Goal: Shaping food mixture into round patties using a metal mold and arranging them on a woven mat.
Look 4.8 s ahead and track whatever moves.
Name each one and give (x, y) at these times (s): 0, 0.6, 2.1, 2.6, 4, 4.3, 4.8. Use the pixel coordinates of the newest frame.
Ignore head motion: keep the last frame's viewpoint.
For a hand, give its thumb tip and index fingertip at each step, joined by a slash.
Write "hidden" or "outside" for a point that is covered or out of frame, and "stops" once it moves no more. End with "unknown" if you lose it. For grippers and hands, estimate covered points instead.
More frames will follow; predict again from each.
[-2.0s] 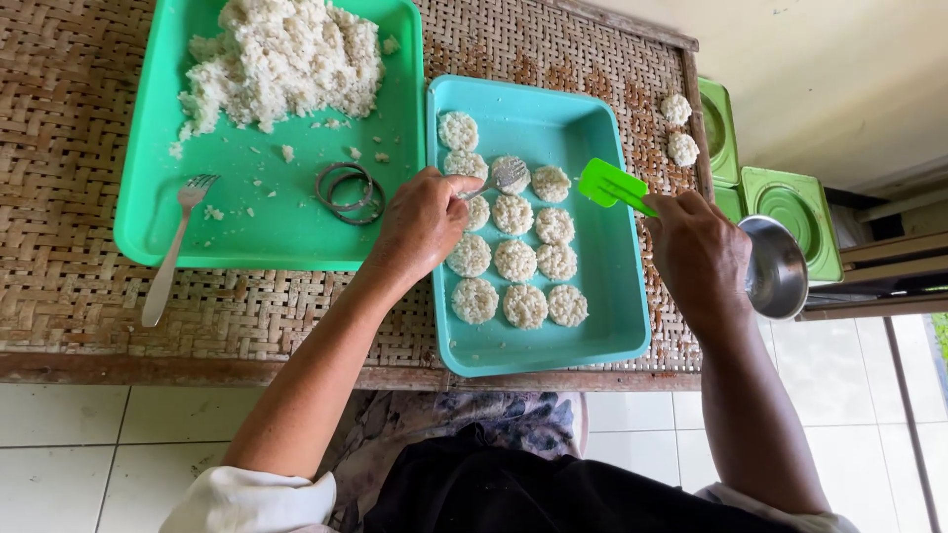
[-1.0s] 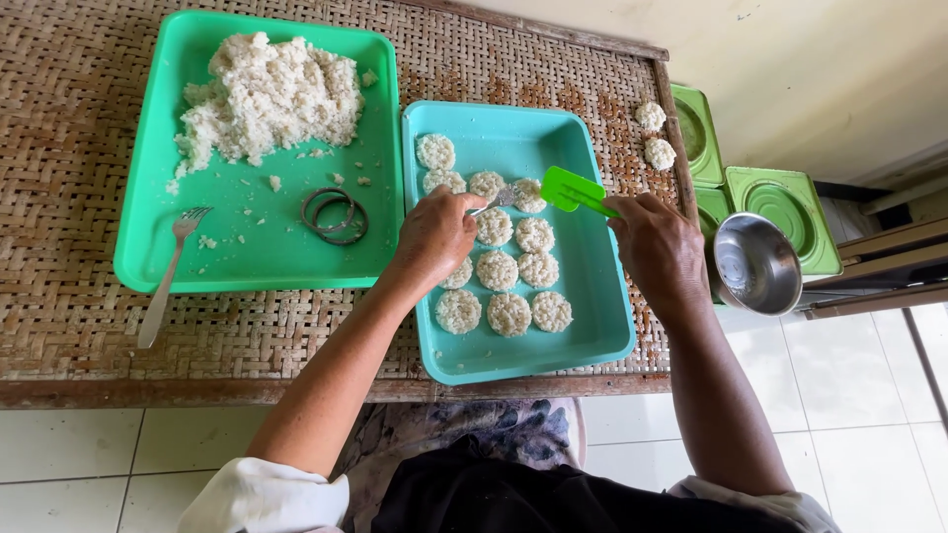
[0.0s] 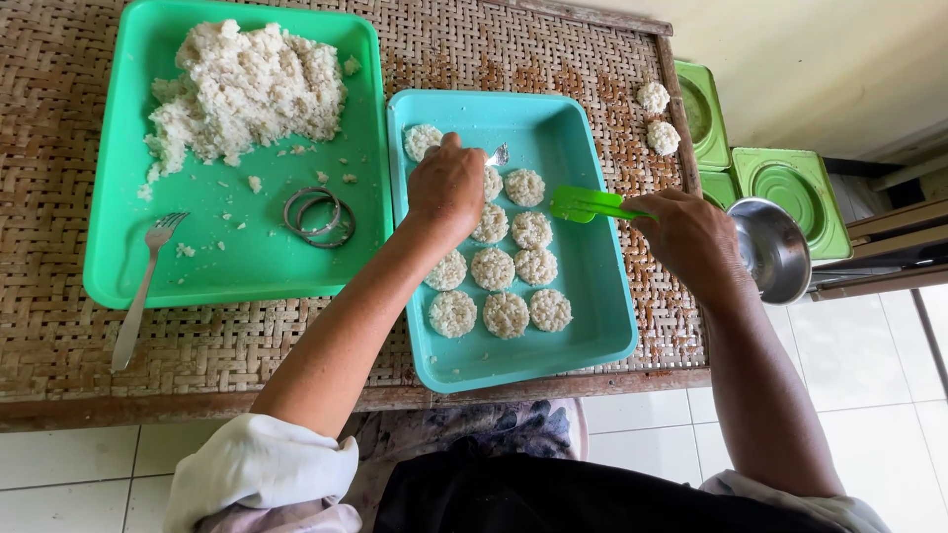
green plastic spatula: (595, 206) (571, 202) (739, 176) (763, 188) (749, 159) (756, 164) (756, 175)
metal fork: (490, 160) (488, 167) (694, 174) (688, 174) (662, 166) (666, 163) (675, 166)
round white rice patty: (524, 188) (522, 185) (703, 156) (697, 160) (691, 171) stops
left hand: (468, 180)/(476, 169) (462, 188)/(469, 182) (673, 177)/(685, 169) (660, 181)/(674, 171) (638, 172)/(650, 163) (640, 170)/(654, 157) (653, 171)/(664, 161)
right hand: (640, 218)/(632, 203) (617, 215)/(606, 204) (769, 202)/(756, 191) (799, 208)/(787, 200) (792, 186)/(784, 174) (795, 195)/(788, 180) (794, 203)/(786, 185)

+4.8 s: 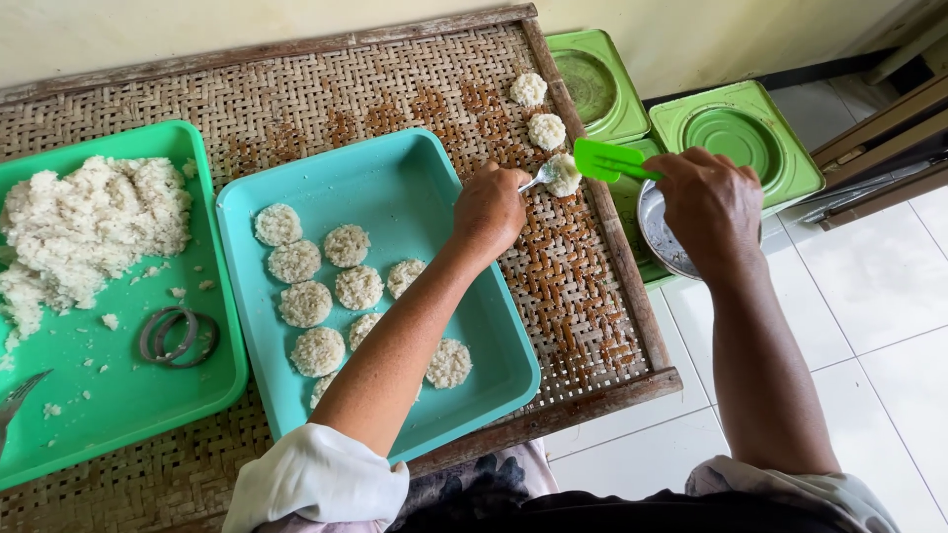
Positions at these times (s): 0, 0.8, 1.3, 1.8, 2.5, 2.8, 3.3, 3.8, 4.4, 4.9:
green plastic spatula: (616, 163) (594, 164) (602, 138) (575, 149) (595, 159) (579, 179) (592, 161) (593, 154) (412, 278) (377, 272)
metal fork: (533, 181) (521, 178) (518, 175) (515, 173) (518, 175) (513, 170) (508, 171) (419, 178) (275, 295) (264, 301)
left hand: (510, 195)/(523, 178) (496, 193)/(509, 177) (492, 193)/(505, 173) (487, 191)/(501, 172) (493, 192)/(506, 175) (490, 189)/(503, 171) (481, 185)/(494, 169) (393, 202)/(409, 181) (251, 328)/(272, 301) (247, 333)/(267, 303)
right hand: (665, 180)/(650, 164) (643, 181)/(631, 168) (662, 147)/(643, 140) (619, 131)/(605, 140) (662, 133)/(632, 140) (640, 161)/(624, 167) (649, 150)/(639, 151) (649, 195)/(641, 159) (457, 307)/(442, 276) (421, 293)/(403, 271)

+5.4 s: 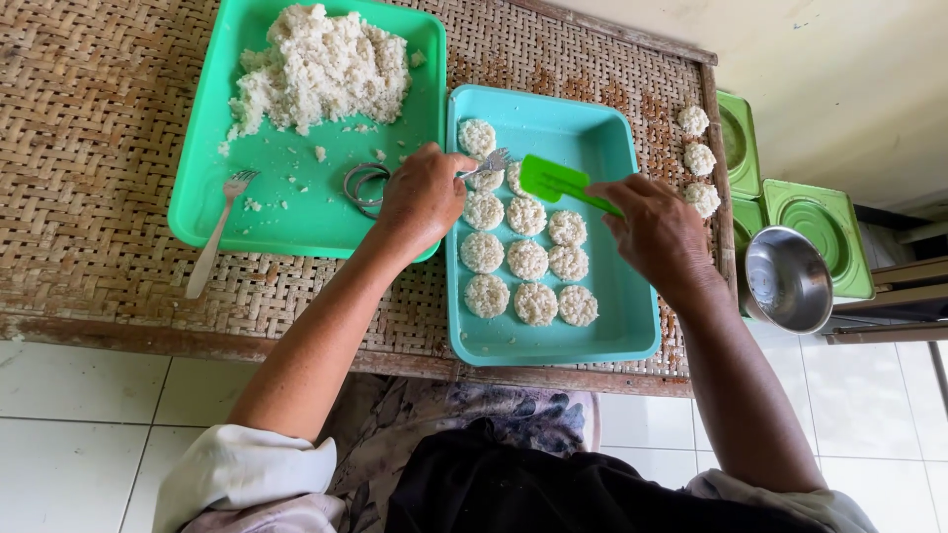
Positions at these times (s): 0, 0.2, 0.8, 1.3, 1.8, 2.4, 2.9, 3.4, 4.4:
green plastic spatula: (564, 184) (567, 184) (567, 160) (606, 195) (599, 153) (552, 161) (570, 165) (794, 223) (782, 259)
metal fork: (478, 169) (477, 168) (478, 161) (490, 160) (481, 151) (474, 147) (473, 148) (629, 185) (730, 244)
round white rice patty: (518, 178) (518, 178) (518, 178) (518, 178) (518, 178) (513, 181) (522, 170) (746, 195) (744, 234)
left hand: (456, 187)/(476, 170) (452, 187)/(473, 169) (452, 182)/(471, 165) (464, 175)/(481, 161) (455, 169)/(476, 154) (448, 166)/(472, 144) (448, 169)/(472, 148) (602, 193)/(621, 176) (701, 250)/(719, 239)
right hand: (612, 214)/(596, 187) (610, 210)/(596, 185) (604, 162)/(600, 154) (648, 194)/(649, 196) (643, 148)/(630, 135) (585, 150)/(573, 144) (597, 174)/(582, 161) (809, 252)/(813, 231) (805, 285)/(791, 272)

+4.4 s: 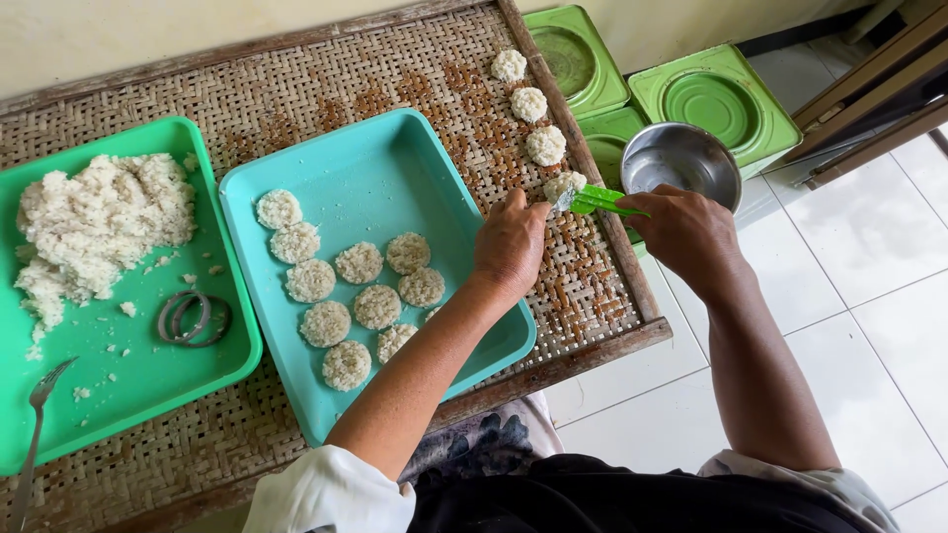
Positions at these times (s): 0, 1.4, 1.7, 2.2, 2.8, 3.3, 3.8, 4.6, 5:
green plastic spatula: (601, 201) (597, 202) (599, 202) (592, 213) (603, 177) (574, 174) (573, 182) (585, 180) (575, 181)
metal fork: (552, 207) (520, 224) (520, 220) (511, 214) (482, 219) stops
round white rice patty: (564, 188) (552, 203) stops
left hand: (528, 228)/(542, 207) (496, 242)/(510, 224) (503, 235)/(512, 219) (493, 227)/(504, 210) (465, 237)/(471, 213) (461, 238)/(470, 218) (460, 235)/(468, 213) (464, 239)/(470, 217) (460, 242)/(477, 221)
right hand: (632, 219)/(619, 208) (631, 238)/(622, 210) (636, 239)/(627, 209) (631, 249)/(620, 223) (645, 203)/(645, 182) (610, 164)/(614, 173) (612, 173)/(613, 169) (630, 185)/(620, 175) (623, 190)/(607, 178)

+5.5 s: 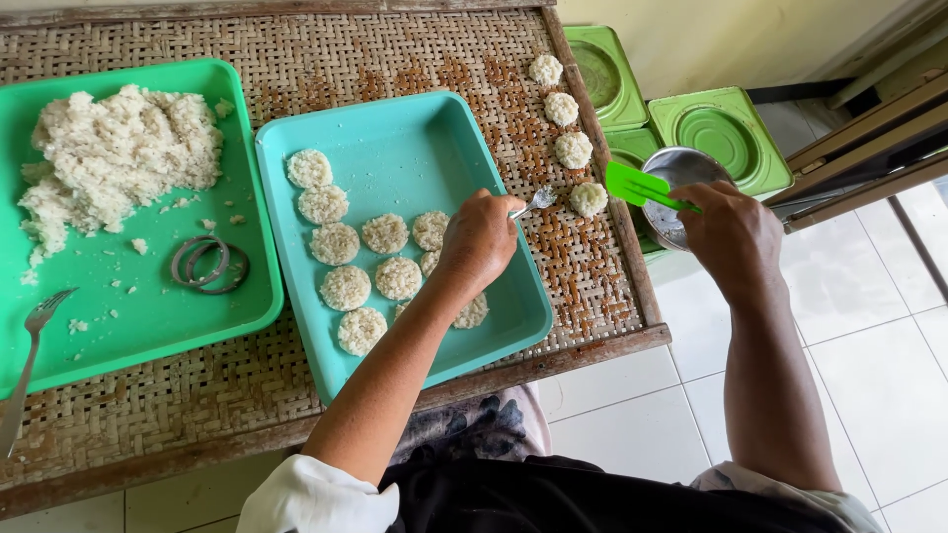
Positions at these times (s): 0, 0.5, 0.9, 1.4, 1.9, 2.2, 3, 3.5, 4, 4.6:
green plastic spatula: (644, 188) (633, 191) (622, 192) (616, 193) (625, 195) (615, 211) (626, 192) (607, 182) (609, 183) (660, 189)
metal fork: (527, 207) (534, 206) (545, 204) (550, 210) (548, 210) (542, 209) (555, 212) (540, 207) (535, 208) (513, 206)
left hand: (509, 222)/(515, 204) (511, 223)/(525, 206) (525, 218)/(537, 201) (531, 221)/(543, 205) (526, 223)/(539, 208) (521, 220)/(536, 207) (532, 226)/(541, 224) (517, 222)/(531, 212) (514, 224)/(526, 207) (493, 228)/(500, 202)
right hand: (685, 211)/(678, 197) (669, 218)/(659, 201) (665, 219)/(653, 202) (661, 220)/(650, 204) (669, 221)/(656, 205) (669, 229)/(656, 215) (663, 221)/(655, 205) (646, 182)/(645, 185) (664, 185)/(645, 173) (714, 207)/(703, 196)

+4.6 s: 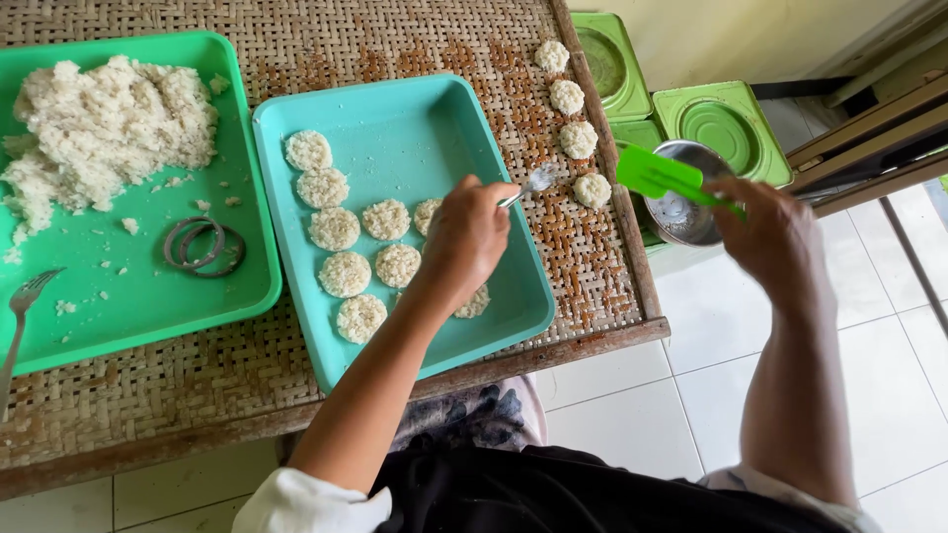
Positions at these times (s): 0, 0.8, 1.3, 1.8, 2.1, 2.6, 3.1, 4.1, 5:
green plastic spatula: (670, 179) (468, 227) (450, 212) (437, 237) (473, 239) (430, 228) (423, 154) (392, 192) (638, 203)
metal fork: (523, 190) (340, 287) (331, 284) (329, 285) (334, 284) (328, 278) (317, 283) (314, 276) (536, 226)
round white rice patty: (387, 219) (387, 219) (387, 219) (387, 219) (387, 219) (387, 219) (387, 219) (379, 237) (591, 208)
left hand: (502, 211)/(509, 185) (327, 322)/(337, 287) (323, 320)/(329, 285) (321, 320)/(327, 286) (326, 320)/(325, 288) (318, 318)/(317, 284) (302, 320)/(304, 291) (303, 318)/(305, 284) (510, 250)/(520, 224)
right hand: (723, 200)/(713, 189) (508, 253)/(502, 233) (494, 234)/(489, 215) (482, 260)/(474, 239) (521, 256)/(517, 241) (480, 238)/(458, 216) (455, 123)/(440, 117) (404, 159)/(403, 161) (684, 206)/(668, 198)

